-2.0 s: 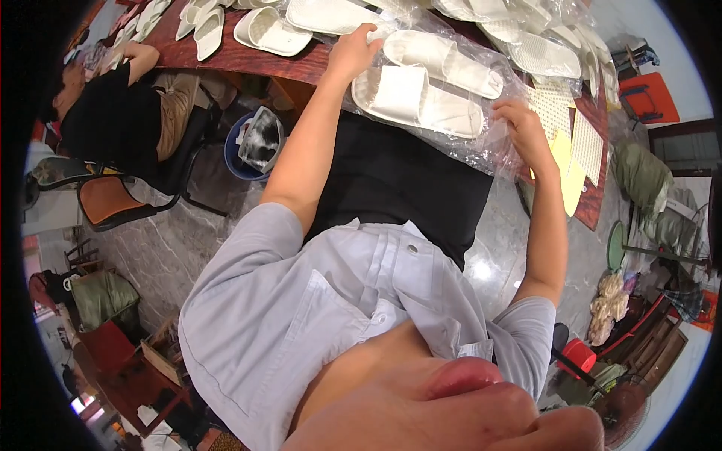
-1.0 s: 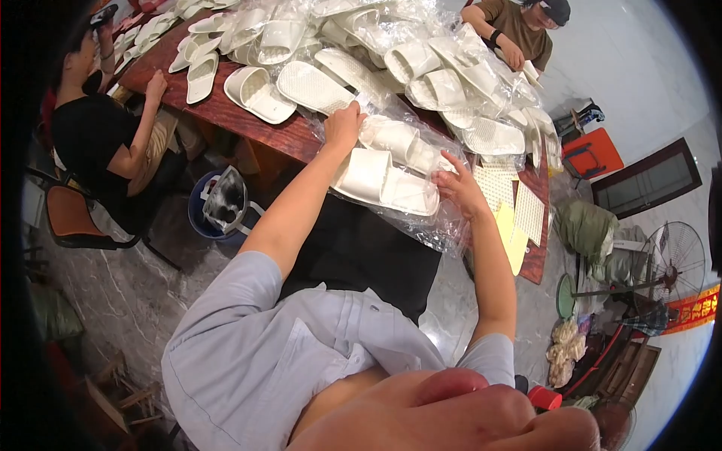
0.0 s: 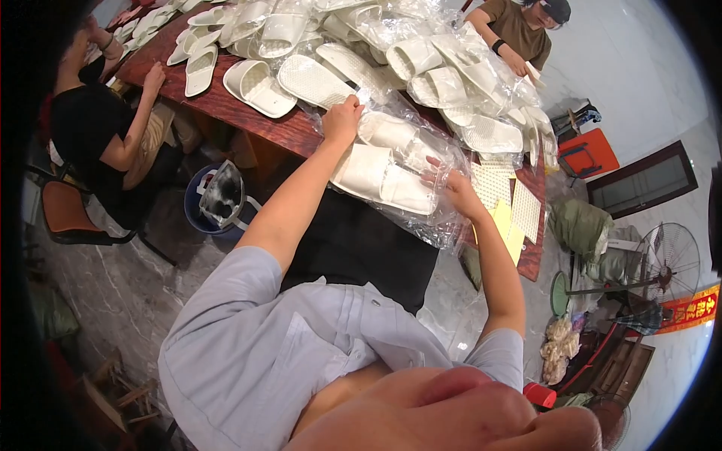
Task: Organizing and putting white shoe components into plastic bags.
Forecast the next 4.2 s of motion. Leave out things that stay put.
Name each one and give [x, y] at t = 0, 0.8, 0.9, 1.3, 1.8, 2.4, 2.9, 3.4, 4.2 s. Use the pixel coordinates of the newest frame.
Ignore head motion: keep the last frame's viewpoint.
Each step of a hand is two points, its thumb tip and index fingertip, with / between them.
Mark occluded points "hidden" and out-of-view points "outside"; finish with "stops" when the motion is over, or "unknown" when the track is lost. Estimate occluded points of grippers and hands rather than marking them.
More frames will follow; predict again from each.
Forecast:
pair of white slippers: [393, 161] [402, 183] [411, 187] [437, 191] [437, 197] [466, 209] [502, 207] [544, 201] [545, 219]
left hand: [365, 108]/[357, 107] [364, 112]/[357, 113] [361, 113]/[354, 113] [358, 109]/[352, 105] [418, 176]/[422, 152] [401, 176]/[409, 153] [400, 177]/[413, 157] [408, 176]/[417, 157] [412, 171]/[422, 161]
right hand: [437, 187]/[425, 175] [406, 187]/[410, 185] [419, 194]/[420, 193] [444, 196]/[442, 193] [438, 202]/[439, 200] [464, 216]/[466, 213] [501, 214]/[506, 210] [550, 201]/[547, 192] [494, 212]/[490, 188]

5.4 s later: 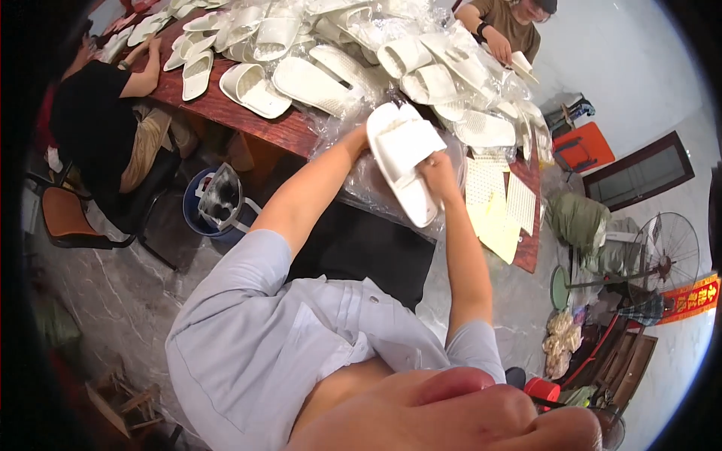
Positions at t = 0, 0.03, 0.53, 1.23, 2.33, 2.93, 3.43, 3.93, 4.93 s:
pair of white slippers: [406, 156] [396, 155] [398, 169] [398, 173] [401, 169] [401, 170] [399, 170] [401, 172] [234, 94]
clear plastic bag: [378, 169] [372, 168] [394, 163] [386, 165] stops
left hand: [403, 129]/[416, 120] [391, 117]/[406, 112] [400, 120]/[407, 102] [406, 148]/[406, 132] [408, 148]/[410, 133] [407, 149]/[410, 134] [415, 153]/[414, 133] [415, 159]/[415, 136] [208, 72]/[206, 57]
right hand: [413, 161]/[409, 153] [405, 162]/[401, 153] [397, 171]/[400, 168] [449, 201]/[450, 195] [443, 208]/[448, 203] [446, 204]/[449, 202] [437, 206]/[445, 198] [451, 186]/[458, 177] [458, 187]/[465, 180]

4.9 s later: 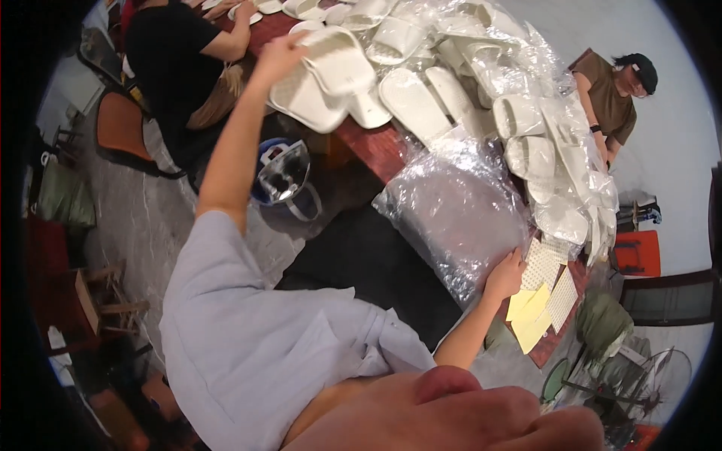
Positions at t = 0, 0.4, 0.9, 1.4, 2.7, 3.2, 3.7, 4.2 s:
pair of white slippers: [327, 81] [323, 10] hidden hidden hidden hidden hidden hidden
pair of white slippers: [527, 138] [527, 138] [527, 138] [527, 138] [612, 209] [553, 192] [477, 227] [466, 219]
clear plastic bag: [527, 138] [527, 138] [527, 138] [527, 138] [604, 209] [545, 194] [480, 224] [467, 218]
left hand: [305, 50]/[308, 32] outside [477, 276]/[496, 262] [480, 271]/[496, 256] [484, 274]/[498, 257] [483, 272]/[494, 254] [483, 275]/[495, 246] [455, 313]/[474, 291]
right hand: [512, 258]/[521, 252] [509, 260]/[518, 254] [504, 257]/[514, 251] [523, 244]/[526, 241] [648, 218]/[659, 216] [547, 228]/[574, 216] [461, 260]/[477, 237] [498, 260]/[503, 243]

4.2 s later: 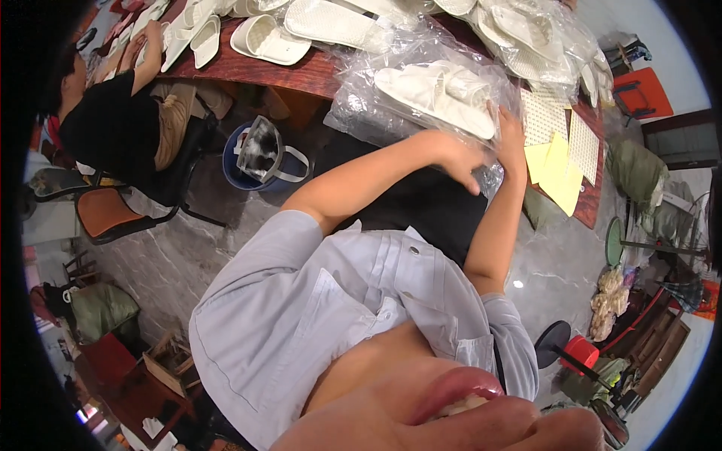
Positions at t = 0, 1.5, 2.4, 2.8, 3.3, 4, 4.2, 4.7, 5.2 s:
pair of white slippers: [440, 98] [475, 116] [474, 119] [486, 127] [578, 137] [424, 77] [461, 99] stops
clear plastic bag: [440, 96] [440, 96] [432, 109] [440, 109] [463, 110] [455, 102] [421, 100] [408, 96] [415, 98]
left hand: [473, 195]/[484, 166] [391, 65]/[403, 52] [448, 98]/[449, 74] [451, 100]/[454, 76] [456, 105]/[455, 77] [439, 101]/[440, 70] [443, 99]/[444, 74] [419, 65]/[417, 47] [459, 99]/[455, 67]
right hand: [495, 126]/[492, 107] [478, 106]/[480, 96] [473, 113]/[478, 106] [499, 124]/[499, 117] [588, 152]/[594, 142] [447, 78]/[441, 69] [474, 93]/[471, 80] [463, 95]/[464, 82] [502, 109]/[498, 96]

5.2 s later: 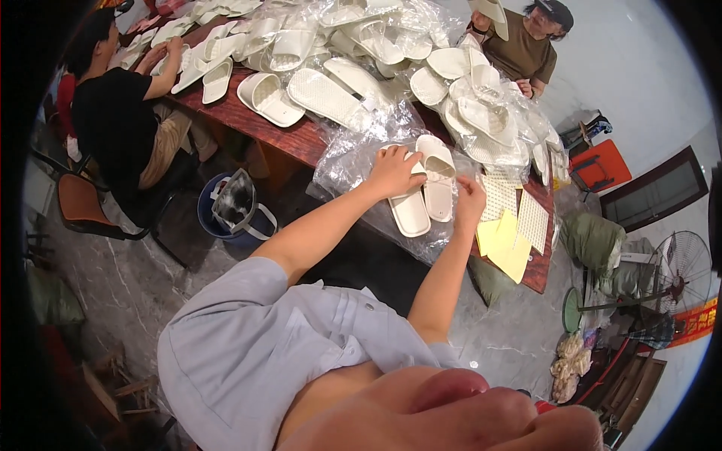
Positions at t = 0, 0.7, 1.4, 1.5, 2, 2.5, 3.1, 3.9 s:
pair of white slippers: [421, 184] [420, 179] [421, 175] [422, 173] [344, 136] [315, 153] [302, 144] [235, 37]
left hand: [423, 182]/[424, 153] [431, 167]/[433, 151] [432, 165]/[423, 147] [434, 163]/[427, 143] [350, 117]/[349, 87] [315, 129]/[311, 103] [300, 122]/[294, 93] outside
right hand: [461, 193]/[459, 181] [455, 193]/[456, 187] [456, 191]/[456, 186] [460, 191]/[460, 185] [445, 193]/[449, 189] [436, 196]/[443, 188] [434, 197]/[440, 187] [449, 200]/[454, 191]

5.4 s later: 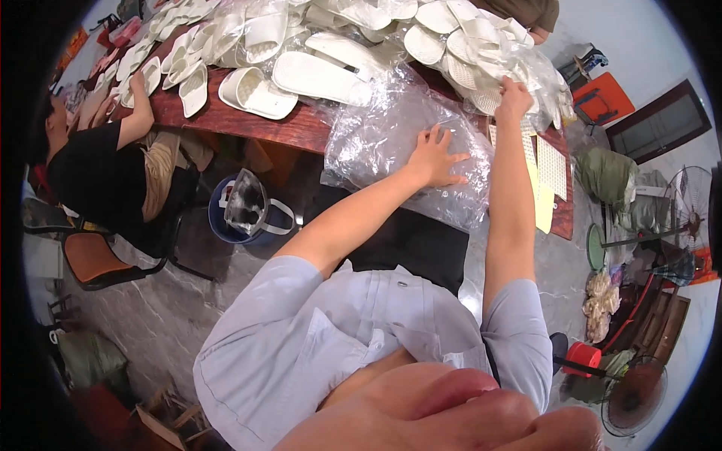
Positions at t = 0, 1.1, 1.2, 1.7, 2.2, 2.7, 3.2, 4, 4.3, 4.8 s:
pair of white slippers: [487, 54] [459, 152] [456, 151] [448, 153] [451, 153] [444, 146] [433, 159] [482, 156] [452, 166] [455, 171]
clear plastic bag: [494, 62] [481, 145] [478, 144] [471, 144] [473, 140] [461, 135] [447, 143] [469, 132] [447, 130] [433, 129]
left hand: [466, 184]/[468, 156] [449, 155]/[450, 143] [449, 156]/[451, 143] [445, 156]/[447, 142] [450, 158]/[452, 143] [443, 164]/[448, 150] [418, 175]/[427, 161] [442, 113]/[446, 113] [419, 61]/[422, 65] [402, 73]/[405, 57]
right hand: [504, 76]/[505, 85] [529, 147]/[531, 140] [519, 151]/[531, 136] [520, 157]/[540, 147] [462, 164]/[469, 132] [450, 140]/[460, 109] [428, 185]/[428, 149] [478, 171]/[480, 156] [448, 179]/[439, 152] [451, 181]/[436, 160]

